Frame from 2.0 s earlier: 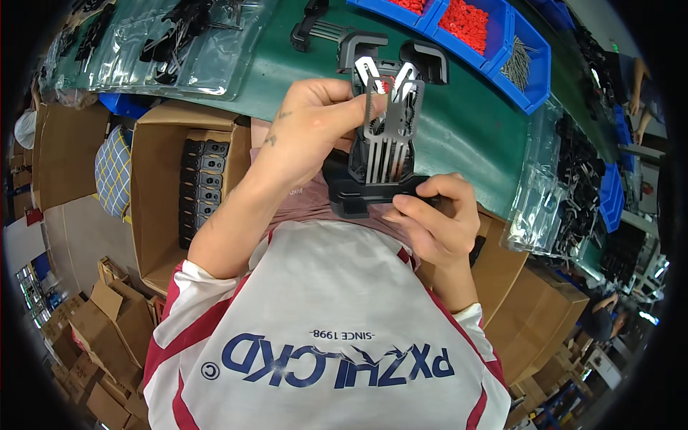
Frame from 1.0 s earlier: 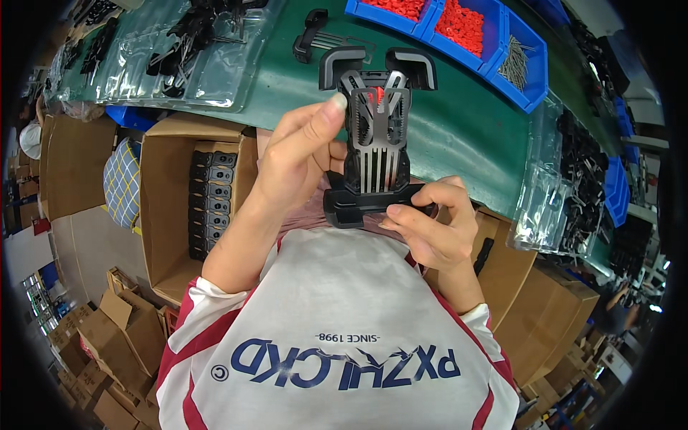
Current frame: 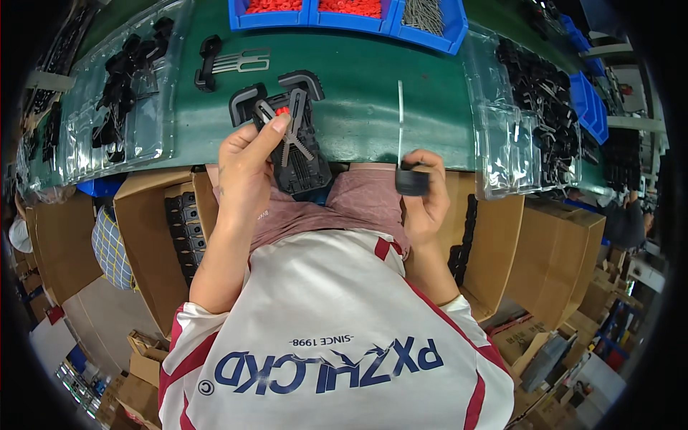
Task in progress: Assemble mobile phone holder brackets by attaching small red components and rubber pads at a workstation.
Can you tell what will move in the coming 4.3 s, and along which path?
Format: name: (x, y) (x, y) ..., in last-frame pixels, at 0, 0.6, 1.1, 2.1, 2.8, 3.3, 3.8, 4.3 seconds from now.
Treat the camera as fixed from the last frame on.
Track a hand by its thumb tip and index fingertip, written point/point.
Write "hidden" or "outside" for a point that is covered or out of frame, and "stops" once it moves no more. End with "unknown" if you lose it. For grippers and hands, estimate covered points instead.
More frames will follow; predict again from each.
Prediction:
black bottom clamp with slotted metal plate: (404, 159) (413, 180) (430, 192) (425, 187) (424, 188) (437, 208) (436, 207) (430, 187)
right hand: (404, 185)/(408, 171) (424, 176)/(430, 171) (420, 179)/(417, 170) (433, 184)/(429, 182) (434, 179)/(426, 180) (441, 202)/(438, 201) (432, 211)/(442, 196) (435, 212)/(428, 179)

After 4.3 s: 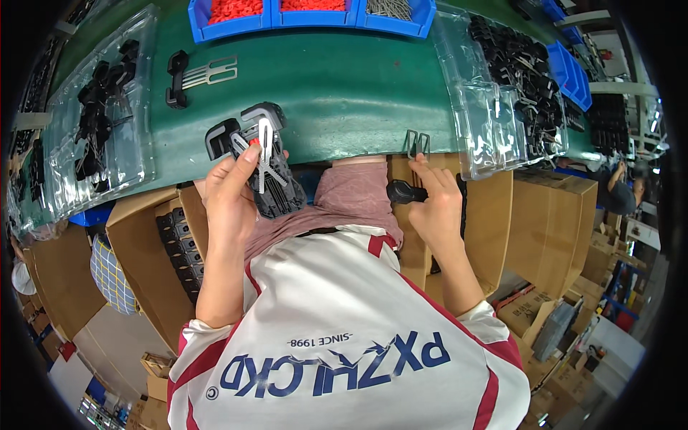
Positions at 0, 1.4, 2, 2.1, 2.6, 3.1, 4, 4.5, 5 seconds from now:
black phone holder body with crossed metal arms: (268, 166) (236, 150) (236, 136) (235, 135) (242, 138) (244, 144) (271, 195) (270, 177) (276, 164)
black bottom clamp with slotted metal plate: (415, 174) (375, 140) (264, 180) (264, 177) (264, 186) (268, 194) (286, 251) (280, 234) (289, 224)
left hand: (250, 151)/(262, 151) (217, 141)/(229, 147) (212, 133)/(230, 128) (210, 141)/(229, 125) (249, 180)/(241, 133) (250, 187)/(244, 142) (274, 236)/(277, 195) (273, 222)/(269, 171) (272, 213)/(208, 120)
right hand: (422, 199)/(412, 167) (370, 185)/(377, 164) (295, 207)/(289, 201) (294, 209)/(286, 201) (293, 222)/(281, 209) (295, 232)/(283, 219) (231, 132)/(215, 120) (289, 205)/(277, 120) (285, 192)/(276, 116)

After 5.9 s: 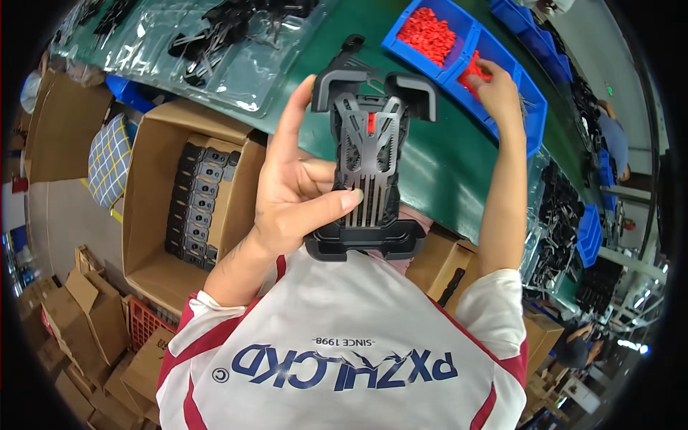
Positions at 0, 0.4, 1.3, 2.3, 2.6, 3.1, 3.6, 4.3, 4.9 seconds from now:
black phone holder body with crossed metal arms: (369, 157) (353, 151) (408, 176) (416, 189) (420, 189) (420, 188) (414, 191) (386, 190) (380, 191)
black bottom clamp with slotted metal plate: (367, 212) (353, 207) (399, 235) (404, 245) (407, 247) (407, 247) (405, 243) (378, 245) (372, 244)
small red gear: hidden hidden (409, 184) (402, 199) (403, 204) (405, 205) (402, 201) (369, 198) (363, 200)
left hand: (344, 195)/(300, 88) (333, 189)/(281, 87) (381, 216)/(350, 104) (390, 225)/(354, 114) (388, 225)/(350, 114) (384, 223)/(344, 116) (386, 229)/(346, 127) (361, 222)/(317, 112) (363, 212)/(317, 100)
right hand: (479, 71)/(479, 65) (474, 63)/(474, 63) (408, 202)/(418, 175) (407, 203)/(409, 191) (410, 204)/(410, 194) (404, 206)/(411, 195) (400, 206)/(420, 197) (475, 73)/(477, 66) (500, 73)/(490, 72)

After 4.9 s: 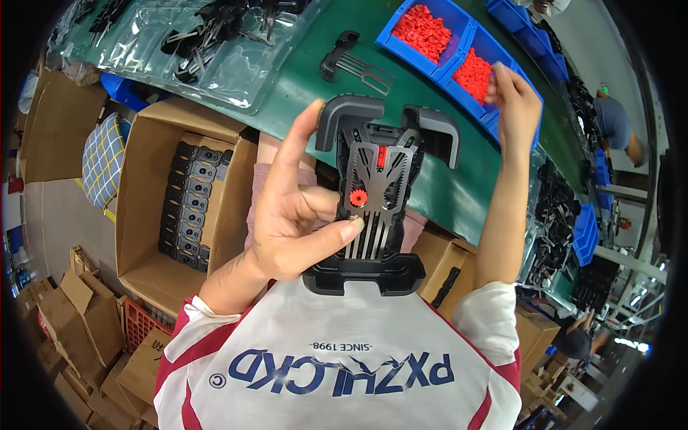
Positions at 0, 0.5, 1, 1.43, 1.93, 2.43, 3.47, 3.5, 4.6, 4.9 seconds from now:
black phone holder body with crossed metal arms: (376, 188) (390, 183) (391, 192) (390, 194) (372, 190) (345, 189) (334, 180) (334, 178) (369, 155) (374, 157)
black bottom clamp with slotted metal plate: (368, 244) (379, 235) (381, 243) (380, 247) (371, 240) (350, 245) (338, 236) (337, 233) (369, 205) (369, 212)
small red gear: (358, 198) (373, 189) (374, 197) (373, 201) (356, 199) (329, 198) (319, 187) (318, 184) (355, 160) (361, 163)
small red gear: hidden (428, 203) (406, 203) (403, 204) (386, 200) (361, 197) (350, 187) (349, 185) (382, 159) (387, 161)
thin metal spring: hidden hidden hidden hidden hidden hidden hidden hidden (457, 162) (382, 200)
left hand: (358, 211)/(312, 93) (364, 211)/(325, 104) (369, 219)/(332, 107) (365, 226)/(328, 113) (344, 228)/(313, 120) (326, 228)/(273, 119) (317, 218)/(270, 112) (315, 218)/(270, 112) (347, 187)/(303, 95) (356, 188)/(311, 93)
right hand: (500, 72)/(489, 71) (414, 211)/(428, 186) (398, 216)/(408, 193) (400, 216)/(416, 203) (463, 163)/(463, 146) (510, 97)/(507, 99) (509, 119)/(503, 114) (497, 126)/(491, 121) (442, 187)/(460, 149) (384, 207)/(398, 176)

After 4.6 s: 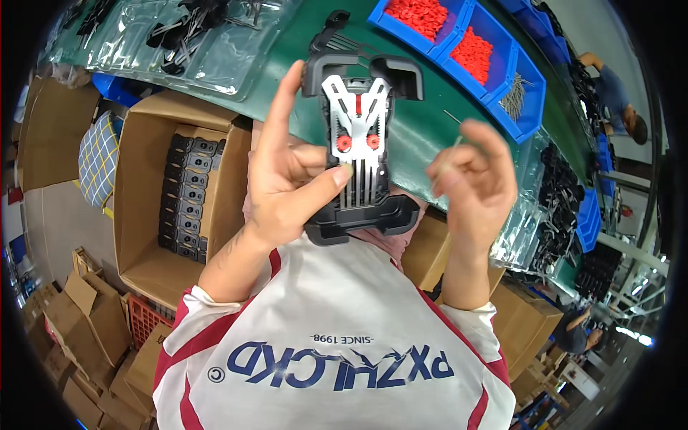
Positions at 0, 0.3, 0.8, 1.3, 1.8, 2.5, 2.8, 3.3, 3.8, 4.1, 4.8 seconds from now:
black phone holder body with crossed metal arms: (359, 138) (365, 139) (365, 141) (352, 140) (354, 140) (362, 139) (364, 145) (404, 172) (424, 197) (430, 183) (426, 179)
black bottom clamp with slotted metal plate: (361, 191) (361, 199) (358, 204) (356, 195) (356, 194) (362, 196) (362, 200) (392, 214) (402, 230) (409, 212) (410, 204)
small red gear: (344, 143) (351, 146) (353, 148) (337, 146) (340, 145) (348, 145) (351, 149) (395, 169) (422, 193) (428, 180) (433, 185)
small red gear: (374, 141) (378, 143) (379, 144) (367, 144) (369, 143) (375, 142) (377, 147) (410, 174) (427, 197) (435, 179) (434, 169)
thin metal spring: (456, 143) (374, 185) (363, 179) (353, 186) (354, 184) (362, 179) (363, 184) (392, 203) (406, 222) (412, 205) hidden
thin metal spring: (453, 116) (453, 116) (453, 116) (454, 117) (447, 135) (376, 186) (371, 184) (406, 207) (409, 223) (415, 206) hidden
black plastic cover plate: hidden hidden hidden hidden hidden hidden hidden hidden hidden (433, 317) (465, 253)
left hand: (336, 172)/(286, 77) (347, 173)/(293, 74) (343, 173)/(290, 79) (328, 173)/(281, 81) (332, 172)/(285, 80) (340, 172)/(293, 78) (348, 173)/(293, 80) (394, 192)/(383, 106) (420, 214)/(431, 153) (425, 203)/(425, 165) (427, 196)/(420, 167)
right hand: (440, 170)/(458, 129) (377, 193)/(391, 159) (373, 201)/(371, 181) (468, 126)/(465, 109) (440, 156)/(444, 116) (381, 196)/(377, 173) (388, 196)/(384, 168) (436, 256)/(441, 248) (378, 313)/(379, 311) (384, 305)/(384, 303) (417, 295)/(422, 302)

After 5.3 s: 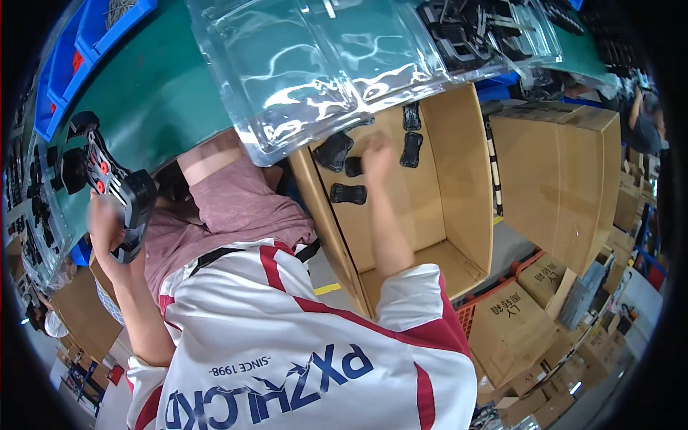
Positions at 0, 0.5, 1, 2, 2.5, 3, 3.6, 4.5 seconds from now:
black phone holder body with crossed metal arms: (107, 181) (108, 181) (114, 191) (63, 213) (60, 239) (60, 255) (66, 239) (50, 243)
black bottom clamp with slotted metal plate: (129, 209) (128, 207) (137, 211) (73, 212) (57, 227) (43, 216) (79, 265) hidden
small red gear: (100, 186) (100, 185) (105, 197) (65, 221) hidden hidden hidden hidden
small red gear: (104, 168) (105, 168) (109, 178) (60, 205) (62, 243) hidden hidden hidden
black plastic cover plate: hidden (375, 167) (384, 157) (77, 187) (49, 243) (57, 254) (69, 244) (53, 249)
bunch of black plastic cover plates: (344, 164) (348, 191) (348, 191) hidden hidden hidden hidden hidden
left hand: (105, 206)/(110, 169) (106, 210)/(108, 174) (109, 211)/(107, 186) (71, 229)/(66, 216) (65, 247)/(59, 242) (68, 259)/(46, 247) (71, 250)/(63, 228) (57, 242)/(44, 229)
right hand: (368, 142)/(379, 133) (357, 159)/(363, 140) (372, 169)/(377, 155) (82, 207)/(76, 180) (70, 263)/(29, 207) (73, 250)/(40, 221) (67, 241)/(64, 233) (52, 247)/(40, 233)

